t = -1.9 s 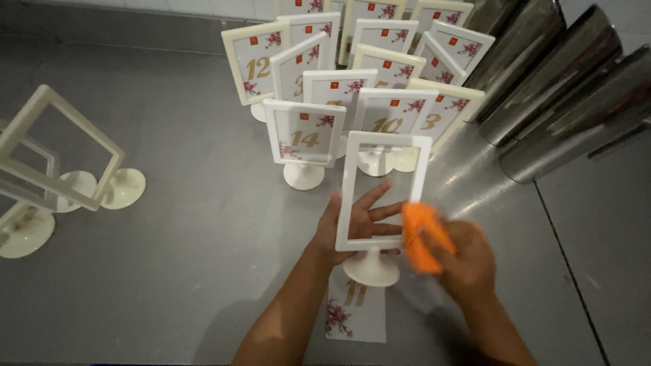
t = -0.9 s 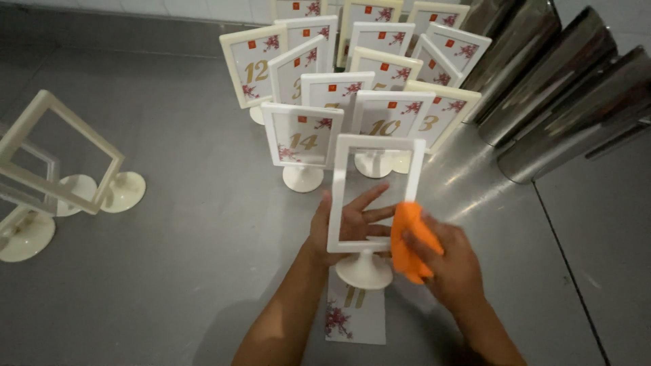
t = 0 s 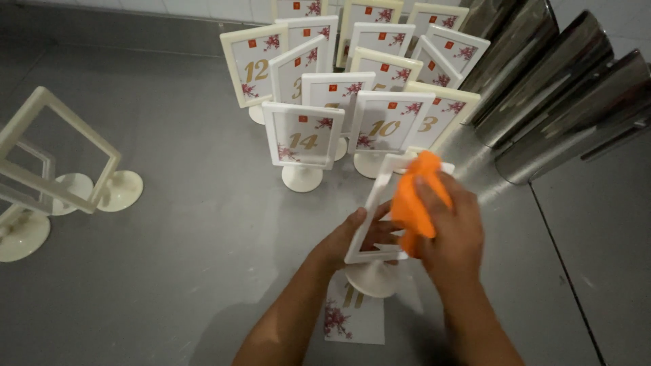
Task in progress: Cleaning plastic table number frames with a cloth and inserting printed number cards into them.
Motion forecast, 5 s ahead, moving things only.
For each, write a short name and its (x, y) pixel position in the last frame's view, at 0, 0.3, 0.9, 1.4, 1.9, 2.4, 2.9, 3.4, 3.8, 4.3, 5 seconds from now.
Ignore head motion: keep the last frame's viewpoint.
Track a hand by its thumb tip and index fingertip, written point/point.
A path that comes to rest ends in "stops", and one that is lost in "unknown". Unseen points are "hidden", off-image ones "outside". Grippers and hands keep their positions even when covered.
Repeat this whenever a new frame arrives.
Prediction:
white plastic frame stand: (392, 211) (392, 211) (395, 214) (395, 216) (396, 214) (394, 208) (387, 205) (373, 195) (371, 193) (387, 192) (381, 164)
orange cloth: (419, 201) (421, 198) (443, 200) (433, 195) (402, 236) (388, 257) (387, 275) (420, 264) (464, 259) (481, 253) (481, 253)
left hand: (357, 208)/(401, 206) (354, 208)/(401, 200) (357, 213)/(399, 202) (358, 210)/(399, 213) (345, 194)/(400, 203) (337, 194)/(398, 196) (334, 196)/(393, 190) (323, 193)/(382, 180) (325, 197)/(381, 179) (345, 193)/(358, 189) (360, 199)/(333, 157)
right hand: (417, 209)/(419, 180) (418, 216)/(423, 179) (413, 219)/(415, 186) (406, 226)/(411, 188) (387, 247)/(368, 231) (367, 276)/(350, 258) (361, 287)/(347, 270) (417, 277)/(408, 257) (413, 267)/(423, 226) (413, 220)/(412, 211) (398, 187)/(403, 176)

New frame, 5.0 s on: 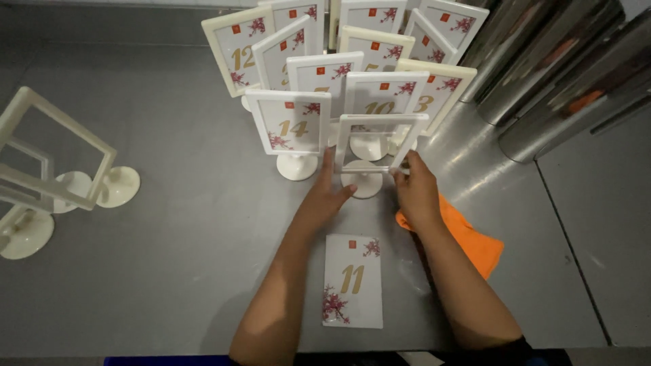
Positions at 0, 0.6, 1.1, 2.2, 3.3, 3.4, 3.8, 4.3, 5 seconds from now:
orange cloth: (458, 236) (458, 236) (458, 236) (436, 213) (418, 219) (448, 194) (366, 220) (363, 220) (400, 207)
clear plastic sheet: hidden (354, 276) (354, 254) (368, 216) (376, 217) (376, 218) hidden hidden (372, 219)
number 11 card with pink blossoms: (353, 281) (355, 279) (354, 266) stops
left hand: (356, 185)/(327, 144) (351, 264)/(347, 233) (353, 236)/(354, 213) (338, 186)/(380, 175) (344, 190)/(385, 176) (342, 190)/(385, 176) (341, 195)/(389, 185) (343, 195)/(388, 186) (341, 189)/(392, 181)
right hand: (395, 171)/(400, 160) (369, 264)/(371, 231) (378, 232)/(380, 217) (441, 234)/(437, 205) (440, 211)/(438, 190) (460, 212)/(460, 186) (367, 249)/(365, 218) (368, 233)/(362, 207) (399, 225)/(397, 194)

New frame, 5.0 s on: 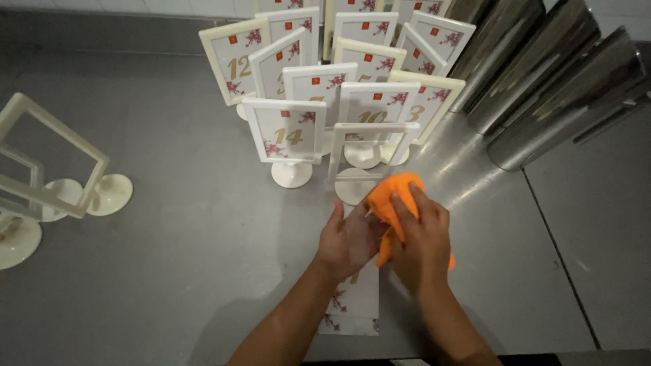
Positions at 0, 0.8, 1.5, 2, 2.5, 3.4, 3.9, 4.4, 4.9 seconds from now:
orange cloth: (399, 211) (364, 254) (398, 241) (390, 231) (375, 224) (370, 236) (367, 244) (433, 224) (458, 250)
left hand: (338, 196)/(388, 188) (328, 193)/(375, 181) (325, 192)/(372, 178) (331, 195)/(386, 188) (334, 199)/(393, 197) (333, 194)/(381, 186) (329, 195)/(377, 185) (327, 191)/(366, 177) (349, 204)/(378, 187)
right hand: (395, 232)/(392, 201) (370, 276)/(359, 249) (396, 248)/(401, 224) (388, 255)/(379, 228) (375, 246)/(366, 216) (369, 263)/(361, 231) (371, 271)/(360, 238) (432, 247)/(427, 214) (408, 256)/(409, 236)

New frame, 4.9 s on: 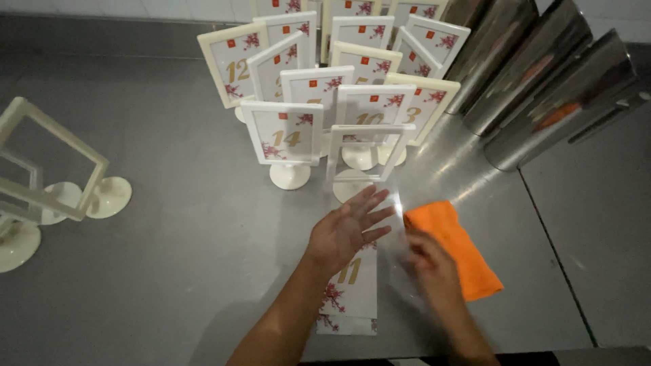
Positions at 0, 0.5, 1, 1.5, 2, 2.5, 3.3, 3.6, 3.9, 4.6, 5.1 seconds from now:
orange cloth: (455, 249) (455, 249) (451, 248) (405, 235) (380, 230) (376, 221) (393, 204) (367, 223) (348, 248) (397, 224) (396, 222)
clear plastic sheet: (368, 226) (366, 231) (363, 228) (366, 228) (363, 231) (363, 231) (368, 226) (360, 226) (355, 226) (360, 227) (364, 227)
left hand: (346, 206)/(375, 189) (353, 214)/(376, 191) (316, 200)/(373, 186) (333, 203)/(375, 190) (339, 205)/(379, 189) (338, 205)/(388, 199) (335, 203)/(384, 199) (327, 198)/(375, 188) (326, 195)/(373, 186) (327, 195)/(378, 186) (330, 197)/(380, 190)
right hand: (406, 257)/(406, 238) (381, 261)/(380, 247) (410, 243)/(427, 212) (416, 240)/(418, 209) (384, 252)/(380, 217) (386, 238)/(377, 204) (396, 228)/(388, 197) (376, 247)/(366, 214) (361, 263)/(354, 236) (399, 251)/(394, 222) (398, 249)/(395, 216)

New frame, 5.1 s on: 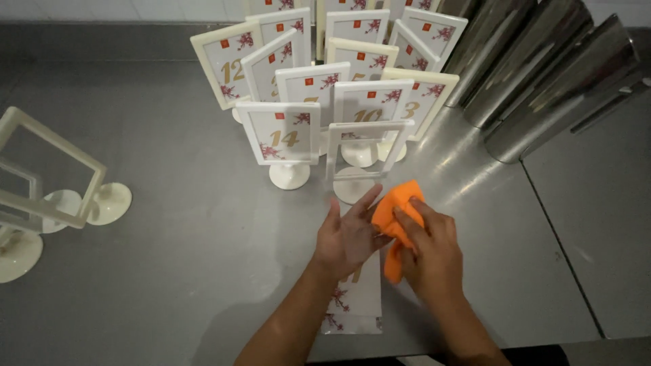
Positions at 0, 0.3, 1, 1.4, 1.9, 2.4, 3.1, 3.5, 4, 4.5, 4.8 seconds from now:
white plastic frame stand: (364, 155) (364, 155) (364, 155) (364, 155) (364, 155) (364, 155) (362, 157) (327, 173) (330, 177) stops
orange cloth: (399, 220) (366, 244) (396, 213) (395, 206) (417, 220) (428, 236) stops
clear plastic sheet: (366, 226) (367, 226) (369, 227) (369, 226) (349, 215) (377, 217) (400, 202) (399, 193) (390, 178) (382, 180) (367, 179)
left hand: (331, 196)/(381, 187) (335, 197)/(381, 186) (336, 200)/(389, 197) (342, 206)/(384, 195) (336, 199)/(353, 172) (364, 216)/(379, 200) (324, 173)/(324, 163) (278, 176)/(282, 164) (279, 177)/(284, 166) (284, 178)/(289, 167) (286, 178)/(291, 168)
right hand: (402, 247)/(397, 214) (378, 266)/(364, 237) (408, 238)/(397, 200) (395, 229)/(392, 195) (413, 244)/(409, 211) (405, 225)/(401, 206) (425, 207)/(424, 202) (434, 197)/(438, 194) (436, 172)/(438, 169) (424, 176)/(427, 173) (410, 183)/(411, 177)

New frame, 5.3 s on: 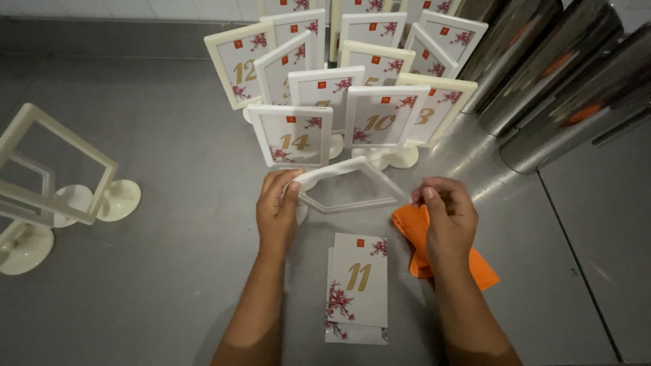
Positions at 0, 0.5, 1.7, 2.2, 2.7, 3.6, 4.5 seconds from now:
white plastic frame stand: (347, 185) (353, 186) (356, 188) (364, 189) (367, 194) (384, 175) (350, 146)
clear plastic sheet: (368, 185) (362, 186) (360, 188) (366, 188) (369, 192) (386, 171) (351, 142)
left hand: (296, 182)/(301, 171) (302, 183)/(307, 172) (304, 184)/(309, 173) (313, 187)/(320, 177) (330, 199)/(326, 187) (354, 189)/(354, 185) (337, 191)/(309, 165)
right hand: (428, 191)/(423, 185) (428, 196)/(477, 174) (444, 193)/(463, 175) (429, 194)/(427, 176) (437, 193)/(426, 180) (397, 184)/(396, 177) (378, 194)/(381, 166)

